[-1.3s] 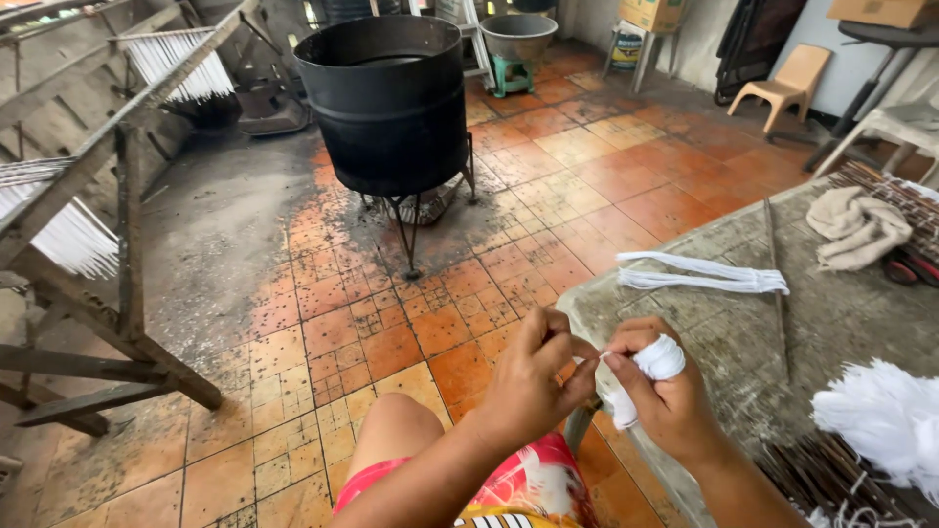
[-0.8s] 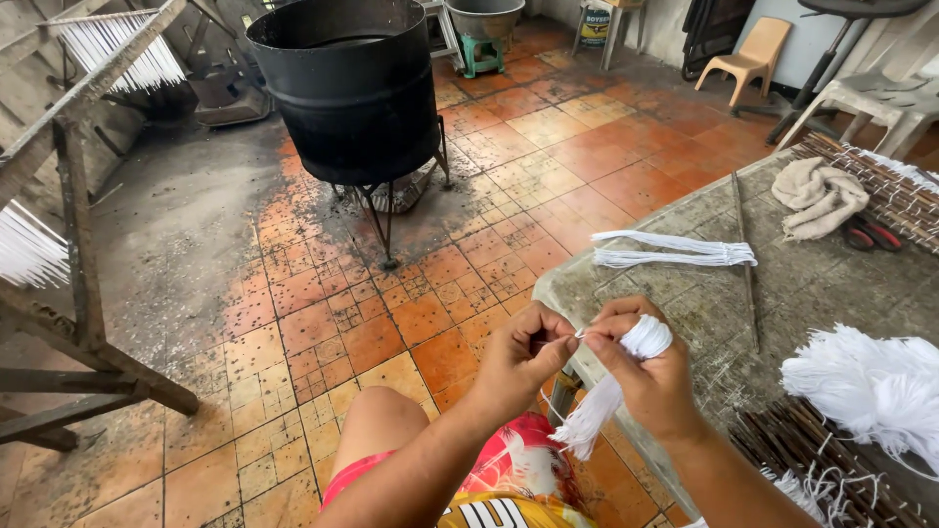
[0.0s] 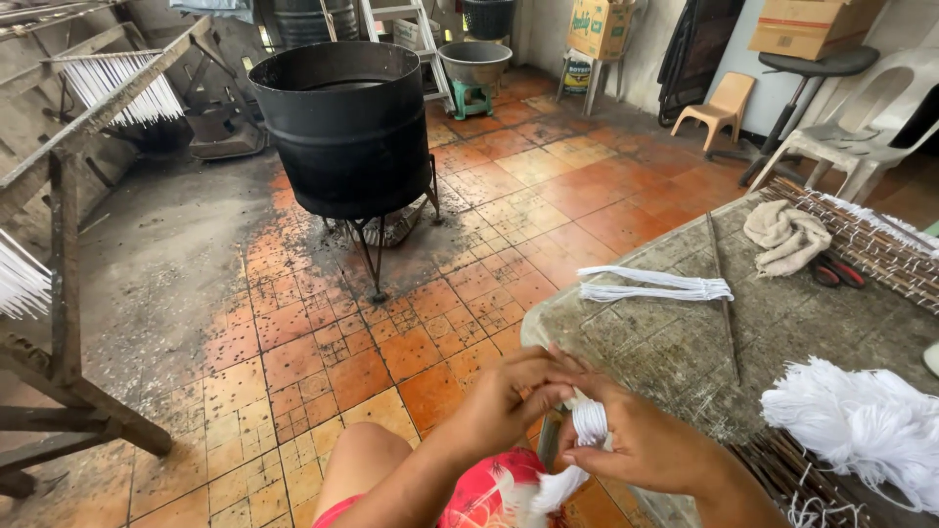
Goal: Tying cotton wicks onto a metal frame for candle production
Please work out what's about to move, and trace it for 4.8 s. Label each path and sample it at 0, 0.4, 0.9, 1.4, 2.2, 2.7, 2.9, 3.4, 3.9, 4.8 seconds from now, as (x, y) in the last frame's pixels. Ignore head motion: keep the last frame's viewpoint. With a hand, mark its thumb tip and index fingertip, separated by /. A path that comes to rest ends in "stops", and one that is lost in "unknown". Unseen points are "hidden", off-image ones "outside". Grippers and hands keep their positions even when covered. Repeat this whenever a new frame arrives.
bundle of white cotton wicks: (587, 433) (589, 456) (603, 381) outside (771, 328) (539, 332) (534, 413) (521, 512) (566, 424) (608, 370)
thin rod with looped white wicks: (723, 293) (723, 293) (723, 293) (723, 293) (661, 239) (530, 279) (458, 306) (434, 495) (468, 486) (456, 410)
left hand: (568, 389)/(583, 383) (577, 430)/(576, 419) (595, 399)/(598, 407) (695, 348)/(693, 360) (637, 315)/(654, 312) (544, 412)/(560, 403) (428, 346)/(424, 308) (433, 490)/(448, 479) (421, 492)/(436, 453) (384, 452)/(400, 426)
right hand: (564, 456)/(549, 362) (574, 474)/(578, 464) (628, 369)/(598, 356) outside (748, 302)/(742, 294) (525, 340)/(533, 343) (521, 421)/(540, 421) outside/(527, 524) (553, 389)/(542, 386) (615, 342)/(609, 326)

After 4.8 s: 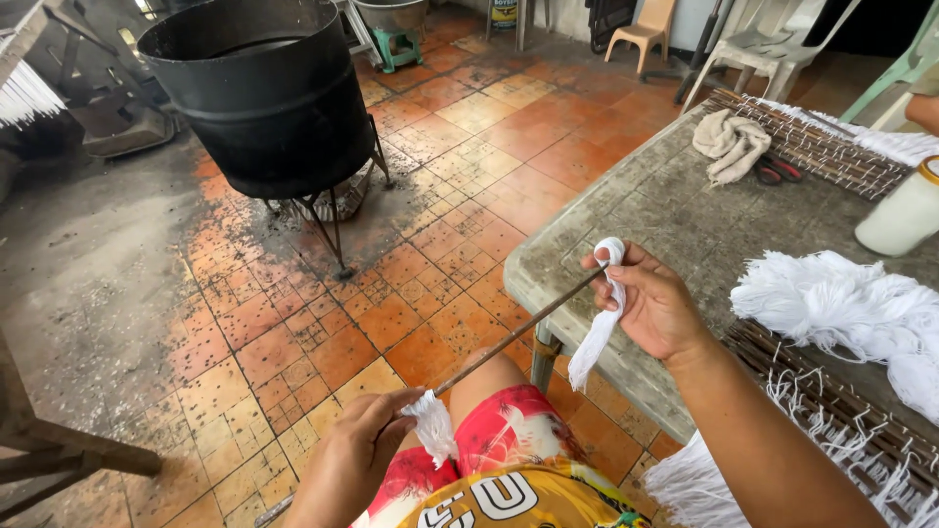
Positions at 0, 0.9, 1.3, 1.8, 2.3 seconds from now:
bundle of white cotton wicks: (607, 301) (579, 324) (500, 383) (507, 366) hidden
thin rod with looped white wicks: (472, 367) (442, 406) (469, 385) (458, 406) (501, 385)
left hand: (407, 421)/(416, 394) (421, 428)/(428, 417) (454, 415)/(456, 374) (454, 416)/(450, 368) (463, 429)/(472, 405)
right hand: (610, 273)/(603, 259) (563, 315)/(559, 309) (493, 385)/(485, 363) (506, 381)/(515, 355) (452, 464)/(449, 439)

